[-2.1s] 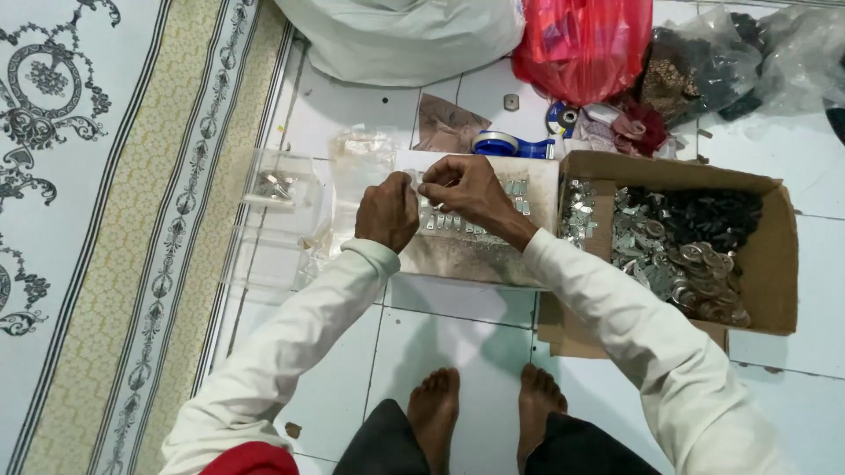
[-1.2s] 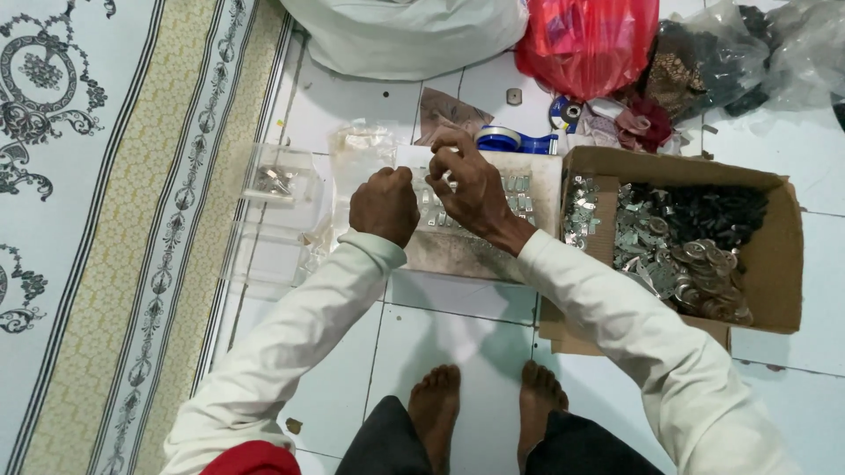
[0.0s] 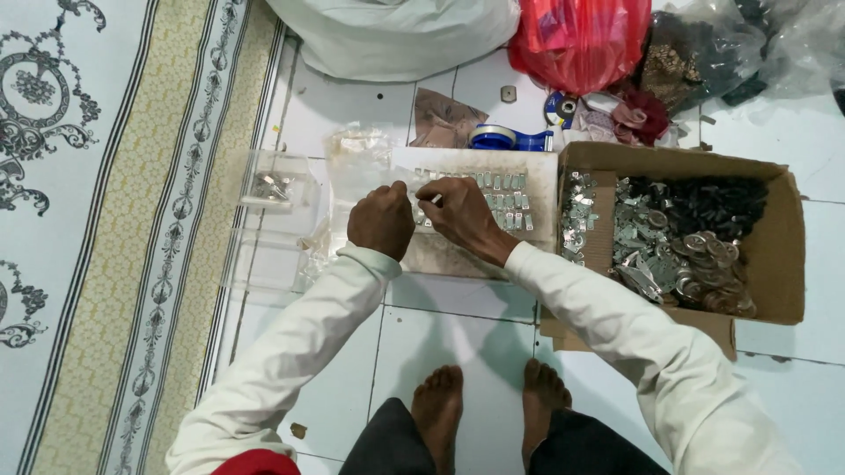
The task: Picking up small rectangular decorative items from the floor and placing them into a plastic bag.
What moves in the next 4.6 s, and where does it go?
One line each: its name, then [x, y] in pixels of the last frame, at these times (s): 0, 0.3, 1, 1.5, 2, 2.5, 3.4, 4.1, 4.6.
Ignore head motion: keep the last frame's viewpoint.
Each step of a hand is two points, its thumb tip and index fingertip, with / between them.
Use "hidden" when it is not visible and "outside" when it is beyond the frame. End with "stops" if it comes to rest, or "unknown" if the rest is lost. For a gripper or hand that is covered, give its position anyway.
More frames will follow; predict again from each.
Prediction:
left hand: [395, 200]/[397, 205] [386, 198]/[390, 204] [380, 204]/[383, 205] [382, 204]/[385, 203] [381, 205]/[384, 202] [382, 200]/[385, 198] [385, 192]/[389, 188] [382, 200]/[384, 196] [382, 201]/[385, 195]
right hand: [424, 202]/[414, 194] [457, 154]/[457, 149] [506, 183]/[518, 185] [518, 180]/[523, 179] [515, 186]/[514, 173] [509, 189]/[507, 181] [437, 165]/[435, 158] [498, 190]/[499, 178] [477, 185]/[496, 172]

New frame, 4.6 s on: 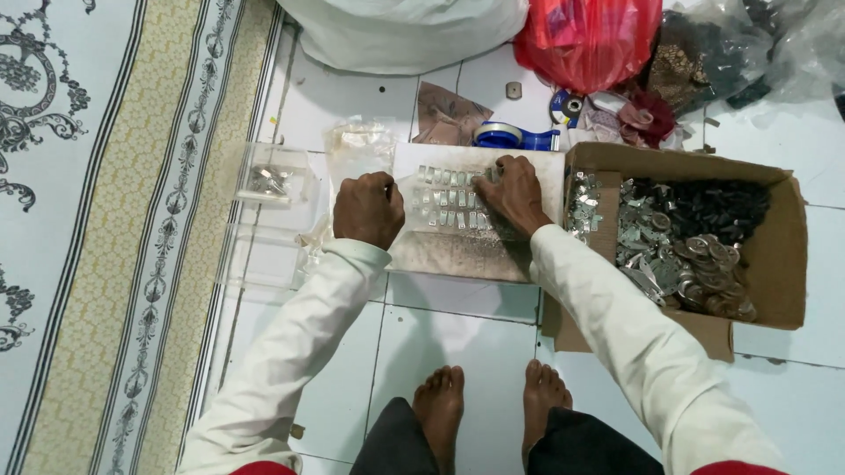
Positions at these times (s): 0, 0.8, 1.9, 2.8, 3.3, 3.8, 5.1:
left hand: [384, 193]/[387, 188] [384, 193]/[386, 189] [384, 192]/[386, 186] [410, 191]/[410, 189] [391, 183]/[393, 181] [388, 187]/[391, 184] [382, 189]/[384, 186]
right hand: [479, 179]/[499, 165] [479, 182]/[485, 173] [488, 172]/[493, 165] [420, 200]/[413, 193] [492, 176]/[489, 166] [485, 182]/[479, 175] [461, 180]/[476, 171]

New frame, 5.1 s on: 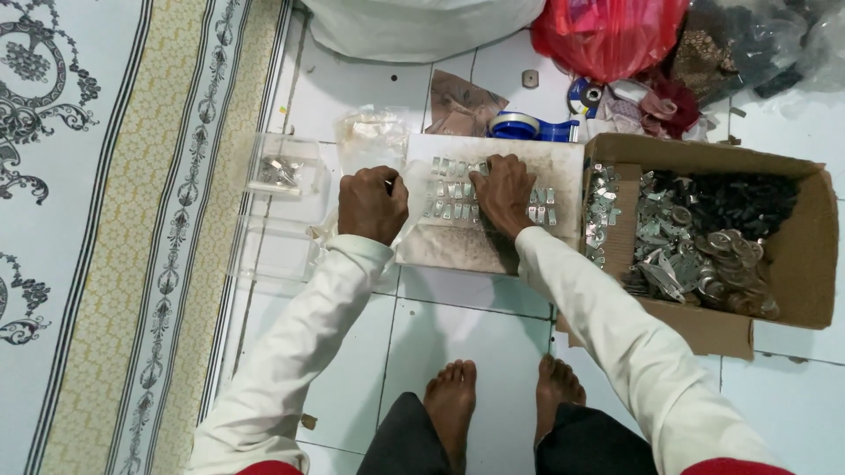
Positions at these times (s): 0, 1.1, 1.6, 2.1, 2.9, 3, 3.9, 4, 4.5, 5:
small rectangular silver piece: [477, 169] [459, 135] hidden hidden hidden hidden hidden hidden hidden hidden
small rectangular silver piece: [444, 168] [444, 168] [446, 167] [448, 167] [465, 166] [466, 164] [467, 137] [455, 133] hidden hidden
right hand: [473, 174]/[488, 165] [458, 145]/[464, 143] [412, 189]/[410, 172] [442, 165]/[470, 161] [462, 173]/[478, 166] [467, 172]/[476, 170] [476, 138]/[471, 146] [460, 137]/[457, 141] [427, 180]/[418, 179] [544, 179]/[539, 176]

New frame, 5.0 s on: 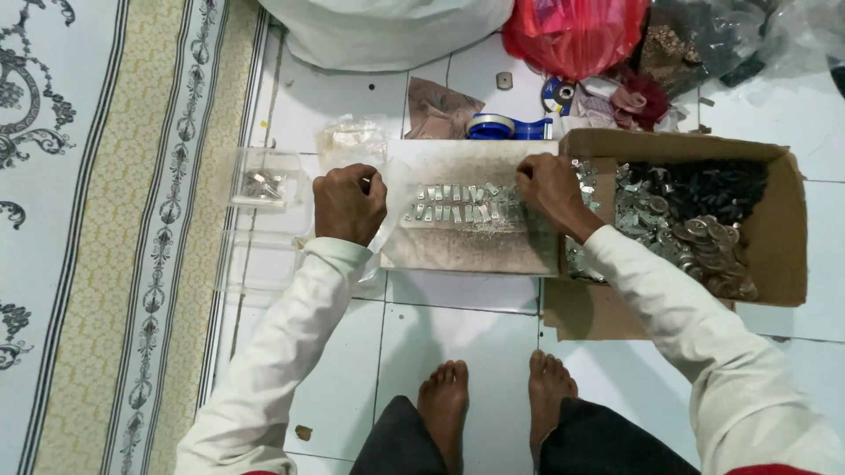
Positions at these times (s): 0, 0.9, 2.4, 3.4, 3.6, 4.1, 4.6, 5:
clear plastic bag: [395, 201] [398, 202] [398, 204] [394, 197] [401, 197] [409, 199] stops
left hand: [371, 177]/[375, 175] [376, 180]/[378, 177] [376, 181]/[379, 179] [365, 163]/[369, 161] [372, 165]/[377, 162] [380, 167]/[385, 161] stops
right hand: [520, 175]/[515, 172] [505, 198]/[529, 186] [515, 183]/[516, 179] [490, 164]/[486, 159] [488, 187]/[495, 178] [483, 193]/[487, 186] stops

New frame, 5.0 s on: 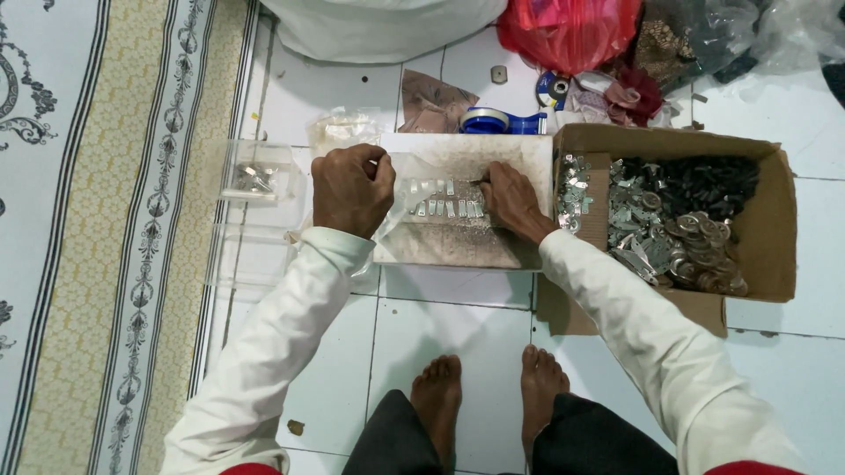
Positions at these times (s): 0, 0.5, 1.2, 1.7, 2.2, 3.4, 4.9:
small rectangular silver piece: [479, 181] [443, 153] hidden hidden hidden hidden hidden
small rectangular silver piece: [449, 187] [449, 187] [449, 187] [446, 182] [449, 181] [442, 144] hidden
right hand: [480, 185]/[486, 180] [446, 153]/[448, 143] [452, 179]/[458, 175] [441, 187]/[451, 181] [446, 187]/[457, 184] [443, 143]/[448, 129] [454, 132]/[451, 117]

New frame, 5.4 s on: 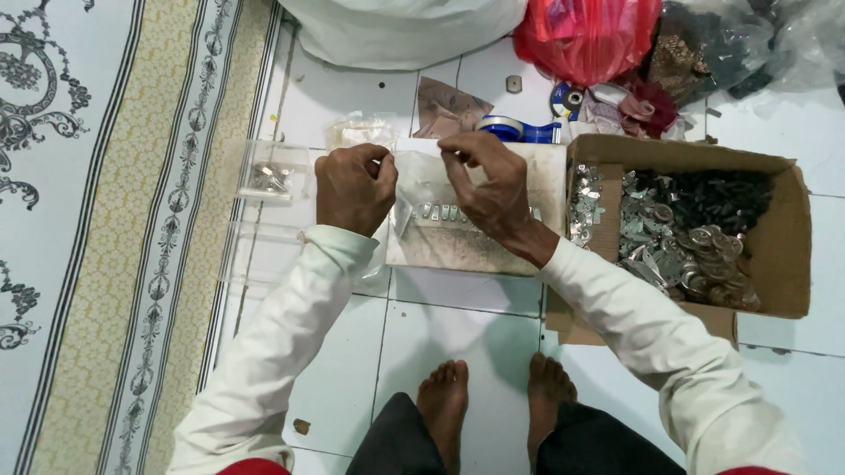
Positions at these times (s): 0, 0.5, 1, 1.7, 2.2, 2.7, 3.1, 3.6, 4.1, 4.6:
small rectangular silver piece: hidden hidden [435, 181] [449, 140] hidden hidden hidden hidden hidden hidden
small rectangular silver piece: hidden [536, 215] [536, 215] hidden hidden hidden [533, 214] [530, 211] [536, 190] hidden
right hand: [444, 151]/[437, 146] [412, 187]/[425, 179] [429, 175]/[436, 181] [450, 138]/[451, 123] [457, 143]/[452, 137] [523, 219]/[541, 219] [532, 218]/[536, 212] [529, 221]/[528, 204] [537, 198]/[530, 180] [436, 186]/[426, 174]

